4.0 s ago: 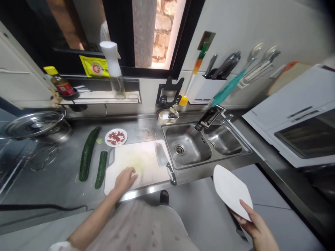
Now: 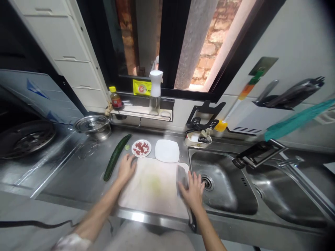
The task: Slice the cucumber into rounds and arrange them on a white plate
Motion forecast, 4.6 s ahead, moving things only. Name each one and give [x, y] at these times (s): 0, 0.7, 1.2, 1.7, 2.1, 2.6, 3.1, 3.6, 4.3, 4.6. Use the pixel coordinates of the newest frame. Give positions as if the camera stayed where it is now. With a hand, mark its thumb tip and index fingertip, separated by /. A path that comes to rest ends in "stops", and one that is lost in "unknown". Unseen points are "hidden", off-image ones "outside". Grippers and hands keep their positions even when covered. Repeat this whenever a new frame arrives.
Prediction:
shorter cut cucumber: hidden [122, 172] [125, 172] [142, 181] [144, 183] stops
black-handled kitchen cleaver: [185, 190] [185, 190] [183, 191] [182, 193] [184, 194] [180, 191] [176, 190] [164, 189] [161, 190] [161, 191]
left hand: [134, 163]/[134, 156] [126, 171]/[122, 162] [128, 174]/[126, 164] [143, 185]/[146, 176] [144, 186]/[147, 179] [145, 186]/[146, 177] [150, 185]/[154, 178] stops
right hand: [181, 182]/[188, 172] [178, 195]/[183, 184] [182, 196]/[186, 187] [181, 195]/[187, 188] [181, 196]/[188, 189] [181, 196]/[182, 189] [179, 195]/[178, 191] [168, 195]/[166, 191] [166, 194]/[164, 192] [166, 197]/[164, 194]

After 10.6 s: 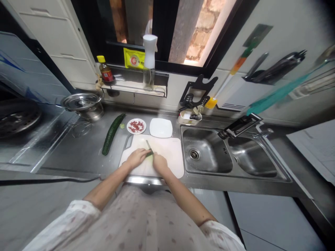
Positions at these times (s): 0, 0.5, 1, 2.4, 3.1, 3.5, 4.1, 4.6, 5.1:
black-handled kitchen cleaver: [153, 154] [155, 158] [152, 152] [165, 158] [166, 161] [165, 163] [166, 161] [170, 160] [169, 161]
round cucumber slice: hidden hidden hidden hidden [156, 154] [154, 155] [144, 144] [137, 138] [137, 137]
left hand: [146, 155]/[151, 151] [145, 154]/[151, 151] [145, 154]/[151, 151] [144, 150]/[147, 145] [156, 155]/[156, 153] [156, 156]/[157, 153] [143, 143]/[142, 143] [136, 137]/[135, 137] [135, 137]/[136, 136]
right hand: [156, 159]/[154, 155] [159, 164]/[156, 161] [155, 155]/[153, 153] [170, 165]/[168, 161] [168, 163]/[166, 157] [167, 164]/[166, 159] [170, 165]/[170, 159] stops

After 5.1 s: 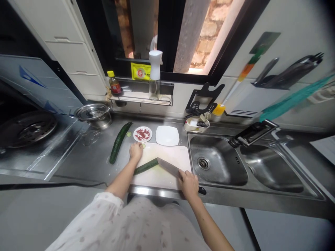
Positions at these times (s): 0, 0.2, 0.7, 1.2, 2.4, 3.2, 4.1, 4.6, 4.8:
black-handled kitchen cleaver: [176, 172] [174, 171] [167, 164] [162, 164] [159, 160] [160, 162] stops
left hand: [141, 146]/[142, 145] [144, 147]/[145, 146] [153, 162]/[155, 161] stops
right hand: [180, 178]/[179, 171] [178, 175]/[177, 172] [170, 169]/[169, 170] [166, 169]/[165, 170] [162, 165]/[161, 165] [164, 168]/[162, 167] [163, 168]/[162, 167] [163, 166]/[161, 167] [164, 169]/[162, 169]

